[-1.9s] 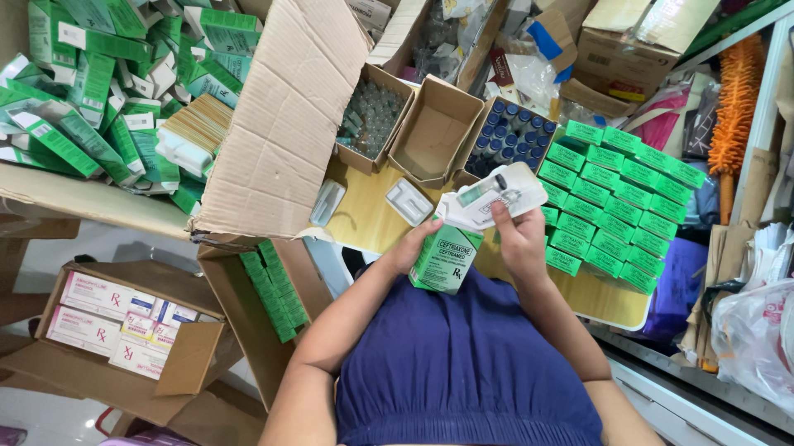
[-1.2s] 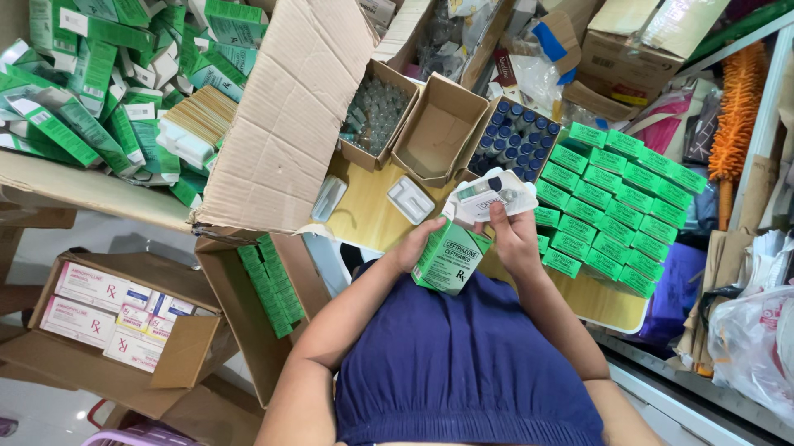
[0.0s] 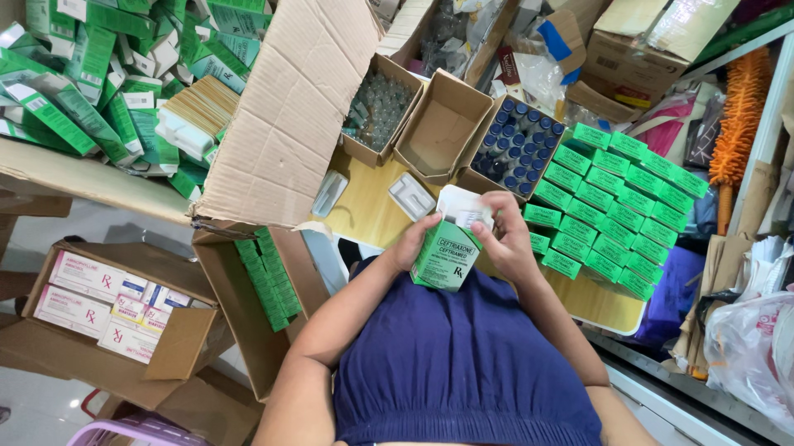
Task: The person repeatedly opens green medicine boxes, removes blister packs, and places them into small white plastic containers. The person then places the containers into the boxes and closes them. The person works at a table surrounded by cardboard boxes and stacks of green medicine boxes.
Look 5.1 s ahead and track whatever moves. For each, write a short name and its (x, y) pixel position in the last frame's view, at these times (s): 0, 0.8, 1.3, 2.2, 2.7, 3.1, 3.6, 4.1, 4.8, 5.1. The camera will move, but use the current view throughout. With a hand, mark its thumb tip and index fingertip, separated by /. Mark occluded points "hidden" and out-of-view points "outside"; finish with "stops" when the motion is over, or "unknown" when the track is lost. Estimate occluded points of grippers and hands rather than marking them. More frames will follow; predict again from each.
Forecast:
green ceftriaxone box: (447, 254) (441, 257) (447, 269) (593, 292) (596, 275) stops
white plastic tray: (412, 196) (412, 196) (412, 196) (412, 196) (400, 196) (409, 187) (394, 222) (400, 215) (443, 156) (385, 197)
left hand: (438, 214)/(466, 223) (431, 217)/(467, 209) (452, 217)/(479, 217) (491, 205)/(492, 194) (396, 212)/(390, 206) (399, 233)/(388, 216) (398, 236)/(379, 197) (396, 237)/(384, 195) (398, 187)/(364, 168) (354, 182)/(373, 168)
right hand: (471, 226)/(481, 205) (475, 223)/(475, 213) (471, 259)/(471, 248) (589, 308)/(602, 288) (515, 247)/(518, 239) (412, 215)/(409, 210) (399, 210)/(396, 209) (408, 200)/(411, 198) (475, 165)/(476, 165) (406, 213)/(408, 208)

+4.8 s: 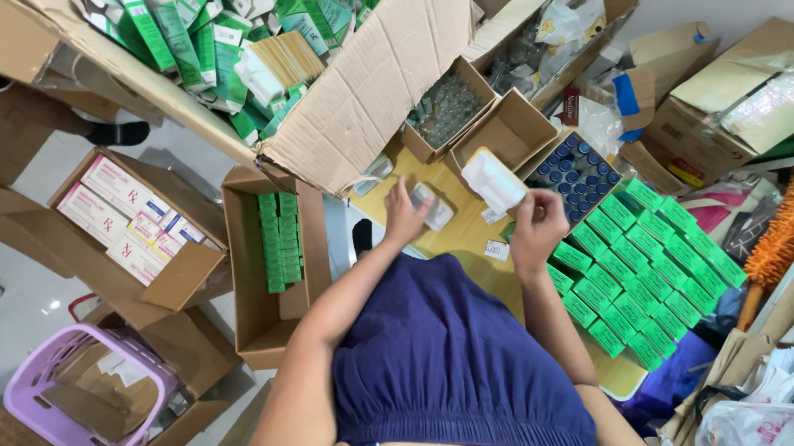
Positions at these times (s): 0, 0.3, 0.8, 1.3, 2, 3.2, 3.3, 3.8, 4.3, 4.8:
white plastic tray: (494, 181) (425, 204) (368, 210) (397, 206) (474, 236) (480, 243) (480, 239) (467, 225) (460, 220) (471, 229)
clear glass ampoule: hidden hidden hidden (439, 174) (483, 243) (486, 262) (487, 256) (480, 231) (470, 224) hidden
blue-capped glass vial: hidden hidden hidden hidden hidden (477, 250) (475, 249) (462, 233) (456, 231) hidden
small folded paper leaflet: (496, 250) (496, 250) (496, 250) (496, 250) (496, 250) hidden hidden hidden (503, 230) (473, 223)
left hand: (439, 199)/(411, 172) (402, 182)/(421, 174) (338, 193)/(369, 185) (373, 183)/(404, 182) (485, 245)/(486, 214) (466, 208)/(496, 222) (470, 213)/(492, 217) (468, 237)/(470, 194) (458, 209)/(461, 194) (477, 223)/(477, 203)
right hand: (524, 198)/(525, 198) (445, 225)/(450, 220) (432, 122)/(435, 120) (464, 160)/(462, 155) (510, 213)/(532, 205) (477, 238)/(494, 234) (487, 232)/(502, 229) (499, 258)/(498, 251) (501, 238)/(504, 214) (484, 232)/(489, 212)

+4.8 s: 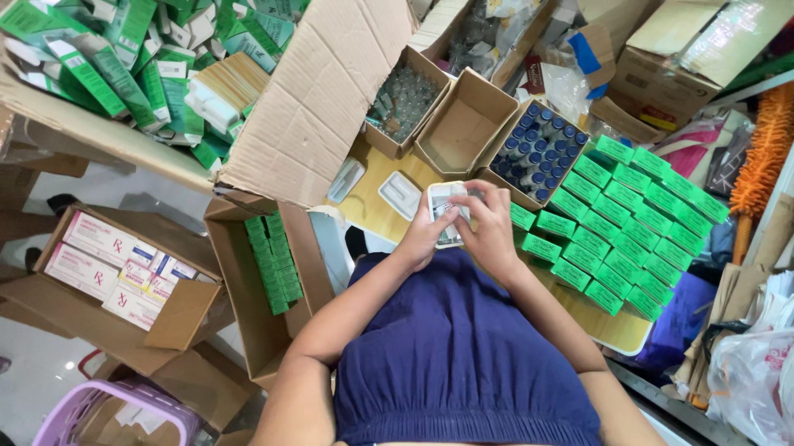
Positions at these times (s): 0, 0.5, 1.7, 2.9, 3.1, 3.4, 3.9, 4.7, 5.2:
white plastic tray: (447, 214) (464, 210) (333, 133) (461, 224) (491, 234) (503, 261) (498, 259) (517, 261) (518, 271)
small folded paper leaflet: (445, 208) (466, 214) (374, 145) (465, 216) (490, 223) (499, 246) (495, 247) (513, 252) (517, 263)
green ceftriaxone box: hidden hidden hidden (419, 199) (444, 212) (450, 208) (459, 224) (473, 227) (474, 239)
left hand: (451, 207)/(448, 187) (442, 196)/(445, 179) (154, 68)/(133, 67) (417, 219)/(418, 162) (451, 234)/(430, 178) (461, 236)/(429, 176) (468, 248)/(454, 198) (478, 256)/(478, 204) (471, 264)/(493, 231)
right hand: (457, 215)/(458, 195) (466, 206)/(459, 189) (331, 127)/(329, 109) (460, 226)/(438, 177) (493, 239)/(475, 186) (500, 267)/(491, 203) (495, 267)/(482, 208) (512, 274)/(505, 205) (521, 285)/(489, 219)

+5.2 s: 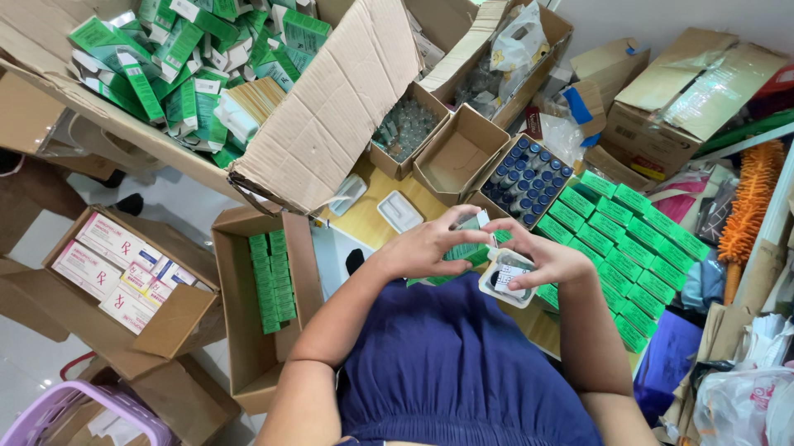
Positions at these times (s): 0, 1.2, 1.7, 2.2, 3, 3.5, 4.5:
white plastic tray: (510, 278) (512, 253) (510, 224) (494, 218) (516, 209) (516, 204) hidden
small folded paper leaflet: (511, 279) (510, 253) (509, 223) (492, 216) (520, 206) (521, 203) hidden
green ceftriaxone box: (469, 245) (463, 229) (440, 218) (457, 221) (455, 209) (460, 216) (476, 236)
left hand: (465, 268)/(487, 236) (466, 218)/(456, 182) (427, 191)/(458, 213) (442, 213)/(446, 207) (449, 243)/(439, 185) (447, 246)/(448, 192) (480, 270)/(461, 201)
right hand: (513, 290)/(484, 228) (511, 262)/(504, 197) (505, 228)/(501, 198) (489, 218)/(488, 196) (513, 205)/(527, 186) (516, 200)/(540, 196) (493, 232)/(509, 202)

